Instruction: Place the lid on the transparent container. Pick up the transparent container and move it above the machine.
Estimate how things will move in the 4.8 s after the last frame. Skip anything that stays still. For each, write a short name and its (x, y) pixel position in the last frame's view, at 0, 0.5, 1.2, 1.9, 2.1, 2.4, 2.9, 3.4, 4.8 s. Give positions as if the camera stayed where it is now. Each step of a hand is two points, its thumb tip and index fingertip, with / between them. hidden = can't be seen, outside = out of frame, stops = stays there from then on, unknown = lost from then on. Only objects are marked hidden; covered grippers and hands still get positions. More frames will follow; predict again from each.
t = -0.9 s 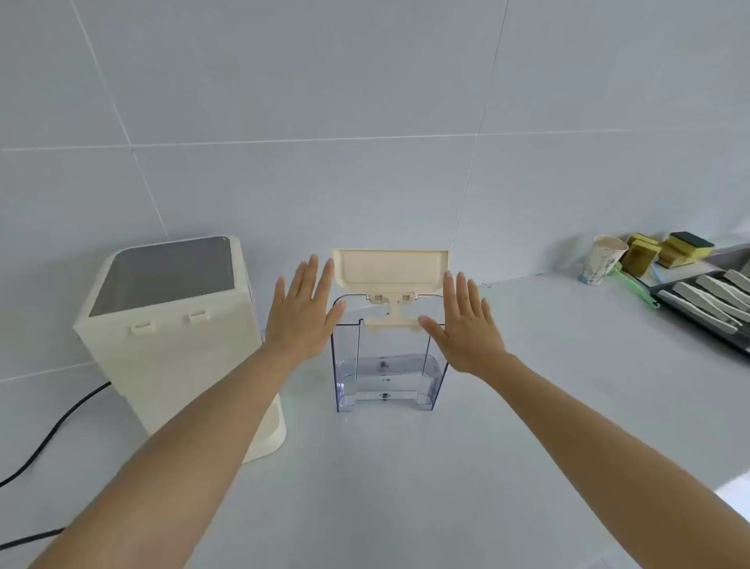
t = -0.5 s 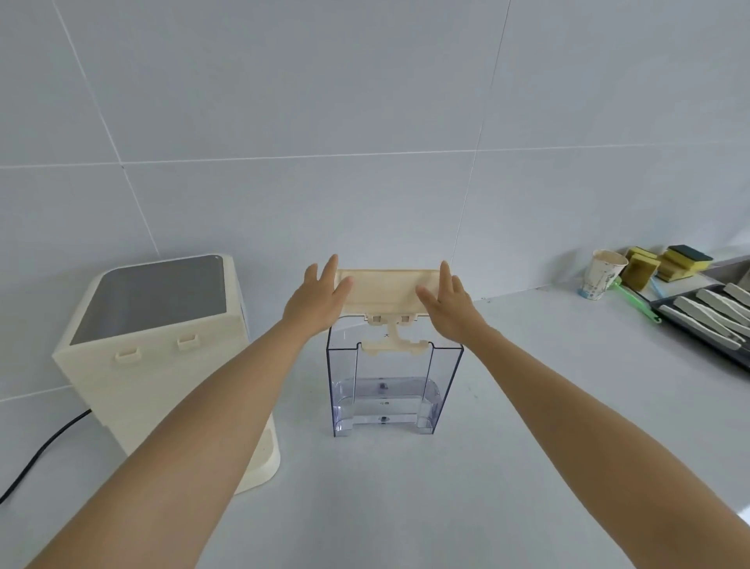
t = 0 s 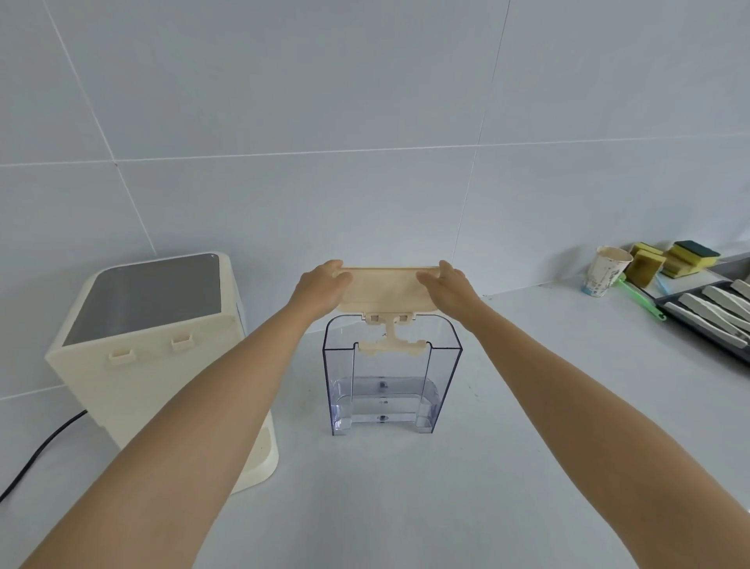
cream plastic lid: (386, 290) (393, 310) (390, 330) (390, 330) (390, 330) (387, 332) (356, 357) (309, 369) (307, 364)
transparent water container: (387, 378) (387, 378) (387, 378) (387, 378) (388, 385) (387, 386) (366, 443) (310, 436) (319, 422)
left hand: (347, 273)/(341, 261) (349, 335)/(340, 297) (340, 376)/(334, 324) (342, 384)/(297, 343) (370, 408)/(327, 363) (376, 380)/(323, 352) (337, 342)/(335, 329) (292, 375)/(296, 389) (319, 439)/(275, 433)
right hand: (422, 273)/(432, 276) (432, 323)/(462, 289) (426, 365)/(444, 324) (425, 365)/(458, 322) (423, 398)/(422, 335) (438, 410)/(430, 350) (418, 440)/(385, 411) (324, 473)/(328, 409) (347, 414)/(326, 366)

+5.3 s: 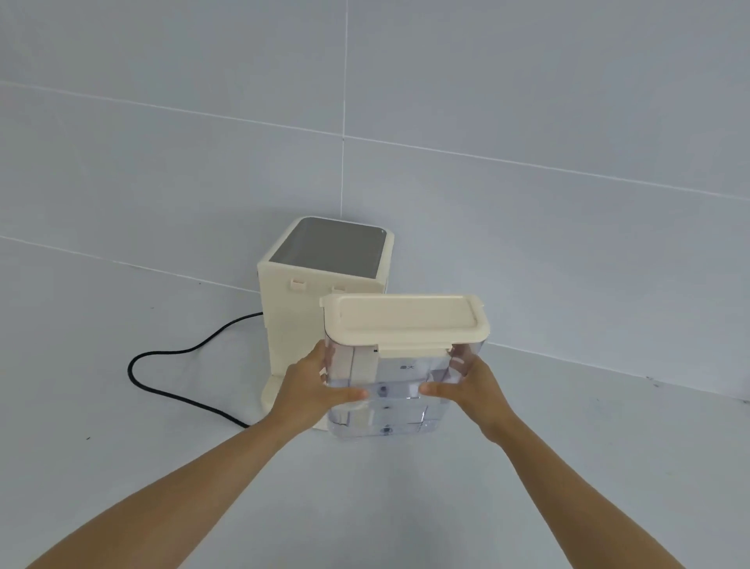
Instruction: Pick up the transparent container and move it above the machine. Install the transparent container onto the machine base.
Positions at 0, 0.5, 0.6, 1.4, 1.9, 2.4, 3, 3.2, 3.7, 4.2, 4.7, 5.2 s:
cream plastic lid: (405, 318) (328, 217) (320, 213) (324, 229) (333, 244) (327, 266) (326, 279) (328, 281) (326, 289) stops
transparent water container: (393, 381) (318, 299) (310, 293) (306, 302) (312, 311) (311, 329) (309, 342) (310, 344) (309, 350) stops
left hand: (373, 393)/(350, 350) (286, 300)/(278, 265) (277, 294)/(271, 273) (274, 303)/(281, 270) (283, 312)/(285, 271) (281, 332)/(284, 297) (284, 342)/(285, 306) (283, 343)/(284, 305) (284, 349)/(283, 313) (285, 352)/(284, 317) (282, 352)/(278, 325) (283, 351)/(282, 318)
right hand: (416, 390)/(428, 338) (337, 296)/(376, 269) (331, 290)/(367, 263) (321, 304)/(358, 282) (324, 314)/(364, 291) (321, 332)/(363, 304) (321, 342)/(367, 313) (321, 343)/(367, 313) (321, 350)/(365, 321) (321, 353)/(368, 324) (322, 356)/(368, 326) (323, 357)/(364, 333)

